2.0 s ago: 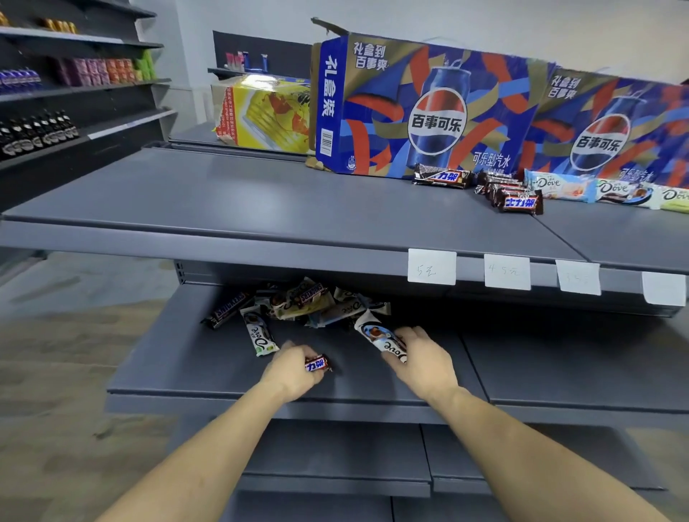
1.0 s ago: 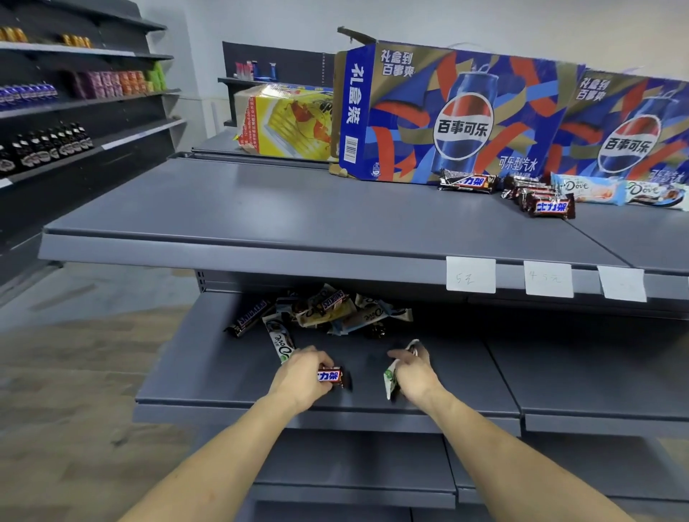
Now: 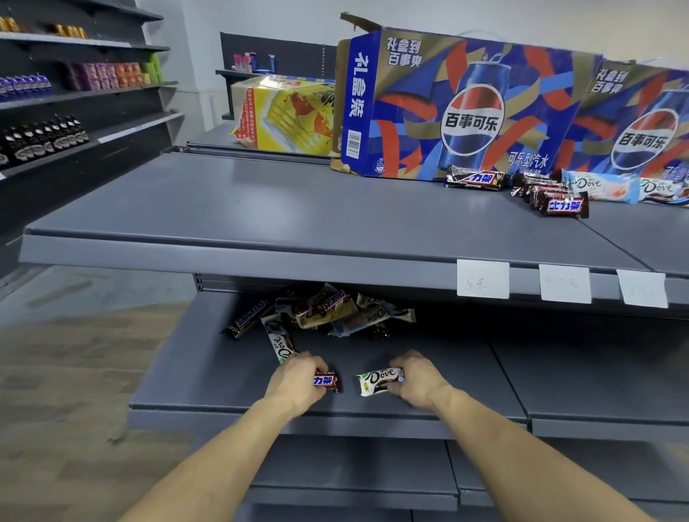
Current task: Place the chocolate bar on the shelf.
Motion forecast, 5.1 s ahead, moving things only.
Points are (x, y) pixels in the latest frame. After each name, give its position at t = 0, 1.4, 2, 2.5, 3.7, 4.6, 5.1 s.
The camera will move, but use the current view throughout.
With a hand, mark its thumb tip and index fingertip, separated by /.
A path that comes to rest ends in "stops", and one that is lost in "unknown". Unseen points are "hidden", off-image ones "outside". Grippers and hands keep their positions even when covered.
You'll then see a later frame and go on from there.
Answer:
small brown Snickers bar with Chinese label: (324, 381) (472, 401) (649, 343) (623, 241) (564, 202) hidden hidden
white, green and brown Dove bar: (382, 380) (542, 410) outside outside (628, 214) (579, 190) (584, 188)
left hand: (323, 382)/(327, 364) (511, 426)/(498, 391) outside (675, 261)/(675, 220) (602, 212)/(601, 195) (613, 159)/(609, 158) (608, 161)/(606, 160)
right hand: (387, 384)/(392, 360) (589, 446)/(580, 403) outside outside (681, 224)/(671, 196) (622, 201)/(611, 181) (618, 198)/(622, 174)

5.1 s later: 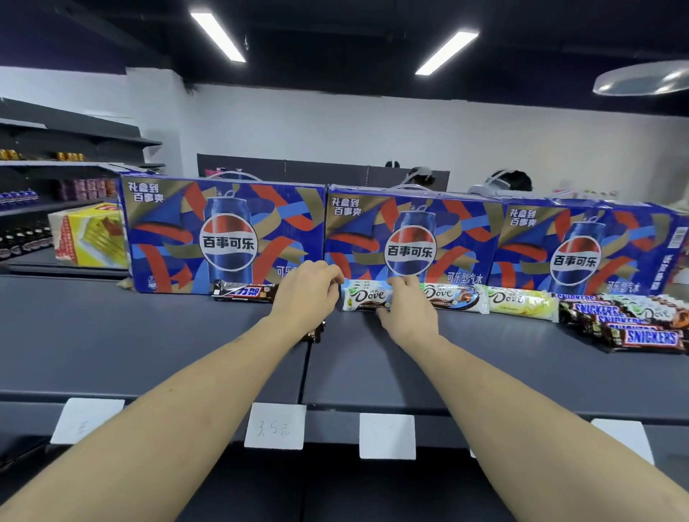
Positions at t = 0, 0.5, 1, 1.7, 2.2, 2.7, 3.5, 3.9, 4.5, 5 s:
left hand: (334, 278)/(341, 276) (307, 304)/(318, 302) (184, 461)/(197, 445) outside/(40, 521) (38, 510)/(72, 488) (98, 498)/(125, 478) (155, 498)/(171, 471) outside (53, 518)/(65, 477) (46, 504)/(47, 477)
right hand: (384, 307)/(390, 283) (369, 311)/(370, 297) (269, 449)/(262, 406) outside/(142, 491) (146, 506)/(165, 461) (195, 491)/(209, 453) (231, 467)/(236, 438) outside/(115, 482) (109, 505)/(136, 447) (112, 487)/(143, 453)

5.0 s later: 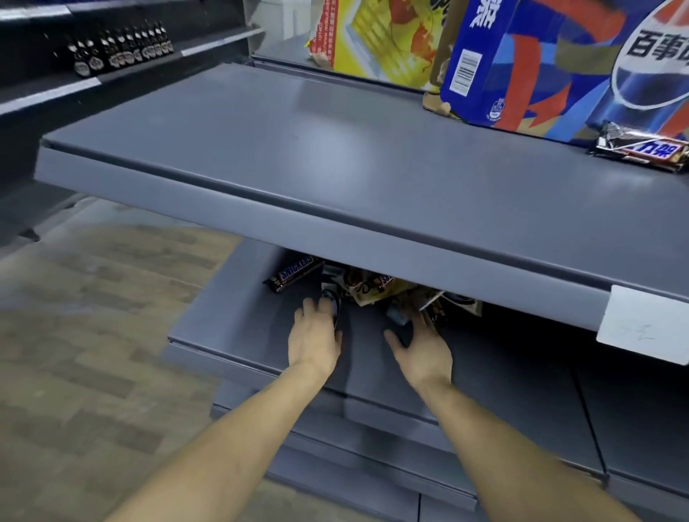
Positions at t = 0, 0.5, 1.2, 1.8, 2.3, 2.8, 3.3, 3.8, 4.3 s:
white, blue and brown Dove bar: (331, 301) (319, 309) (344, 330) (364, 334) (418, 359) (547, 438) outside outside outside
light blue and pink Dove bar: (412, 305) (417, 317) (410, 322) (405, 319) (485, 358) (639, 452) outside outside outside
left hand: (337, 330)/(329, 307) (327, 332)/(313, 308) (344, 352)/(340, 324) (344, 348)/(349, 322) (390, 369)/(406, 343) (531, 457)/(556, 422) outside outside outside
right hand: (388, 331)/(405, 306) (410, 333)/(429, 323) (406, 341)/(421, 329) (406, 340)/(423, 325) (487, 386)/(497, 359) (661, 496)/(675, 447) outside outside outside

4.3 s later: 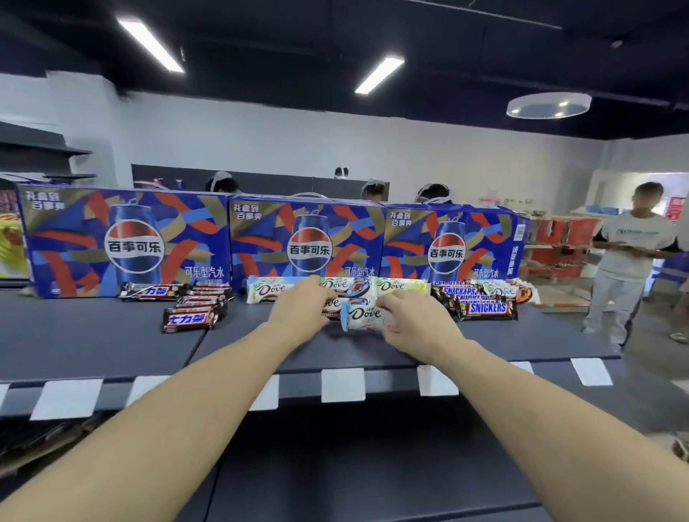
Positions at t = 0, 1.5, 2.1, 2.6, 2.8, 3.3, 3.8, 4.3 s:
white, blue and brown Dove bar: (332, 306) (299, 289) hidden hidden hidden hidden hidden hidden
light blue and pink Dove bar: (369, 315) (338, 294) (279, 292) (279, 291) (288, 291) stops
left hand: (327, 313)/(336, 290) (292, 283)/(307, 269) (248, 276)/(262, 265) (239, 285)/(252, 271) (242, 285)/(254, 274) (233, 304)/(245, 295) (85, 435)/(114, 412) outside
right hand: (387, 323)/(377, 301) (344, 305)/(340, 284) (285, 297)/(284, 284) (283, 294)/(295, 275) (310, 302)/(324, 282) (312, 310)/(315, 302) (140, 434)/(152, 422) outside

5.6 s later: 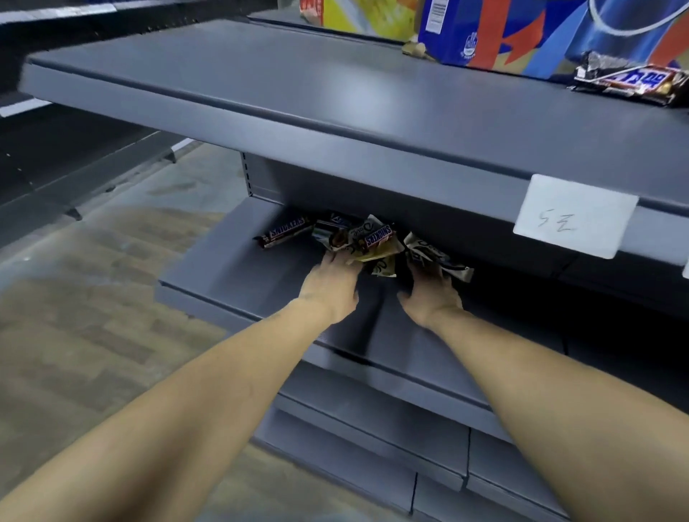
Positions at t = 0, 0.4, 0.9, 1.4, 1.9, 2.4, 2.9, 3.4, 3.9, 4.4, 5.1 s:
Snickers bar with Chinese and English labels: (376, 238) (375, 251) (373, 268) (354, 289) (349, 297) (379, 304) (410, 325) (418, 319) (401, 305) (392, 314) (531, 419)
brown Snickers bar with English label: hidden hidden (421, 274) (418, 292) (410, 314) (456, 326) (508, 358) (516, 346) (515, 347) (467, 340) (683, 498)
left hand: (353, 287)/(358, 259) (383, 255)/(384, 233) (353, 268)/(374, 250) (343, 291)/(363, 280) (344, 301)/(354, 286) (366, 305)/(380, 289) (414, 340)/(398, 319) (403, 326)/(422, 307) (413, 313)/(426, 285) (388, 322)/(398, 292) (541, 428)/(525, 385)
right hand: (397, 292)/(409, 258) (405, 266)/(414, 257) (424, 281)/(429, 270) (438, 302)/(431, 296) (414, 323)/(430, 312) (461, 340)/(474, 322) (508, 373)/(523, 355) (517, 358)/(531, 340) (514, 359)/(529, 340) (472, 351)/(482, 332) (675, 514)/outside

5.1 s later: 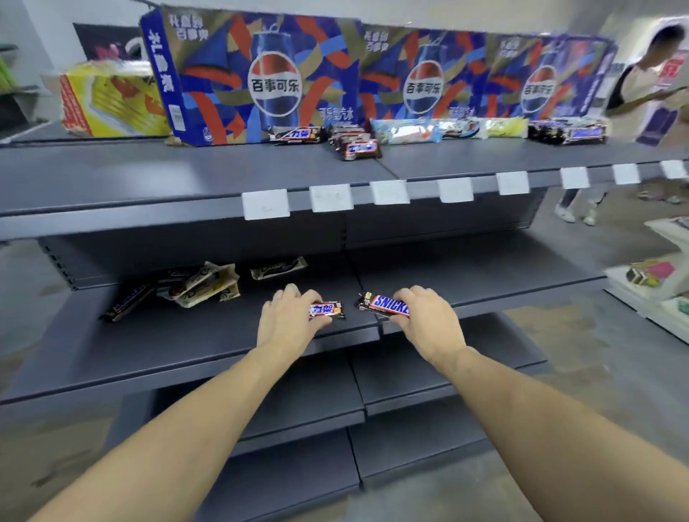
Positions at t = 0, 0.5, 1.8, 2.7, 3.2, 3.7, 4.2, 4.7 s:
Snickers bar with Chinese and English labels: (321, 310) (488, 246) (588, 121) (556, 128) (546, 131) (498, 140) (374, 162) (351, 157)
brown Snickers bar with English label: (388, 305) (583, 254) (652, 135) (607, 132) (624, 128) (624, 131) hidden hidden
left hand: (330, 313)/(319, 300) (499, 253)/(482, 235) (594, 124)/(581, 106) (565, 127)/(549, 112) (554, 130)/(539, 116) (508, 146)/(487, 135) (369, 159)/(361, 151) (351, 158)/(342, 137)
right hand: (390, 314)/(394, 298) (588, 274)/(593, 246) (650, 141)/(639, 123) (596, 139)/(589, 128) (587, 135)/(580, 121) (529, 139)/(514, 130) (436, 144)/(423, 143) (406, 133)/(399, 135)

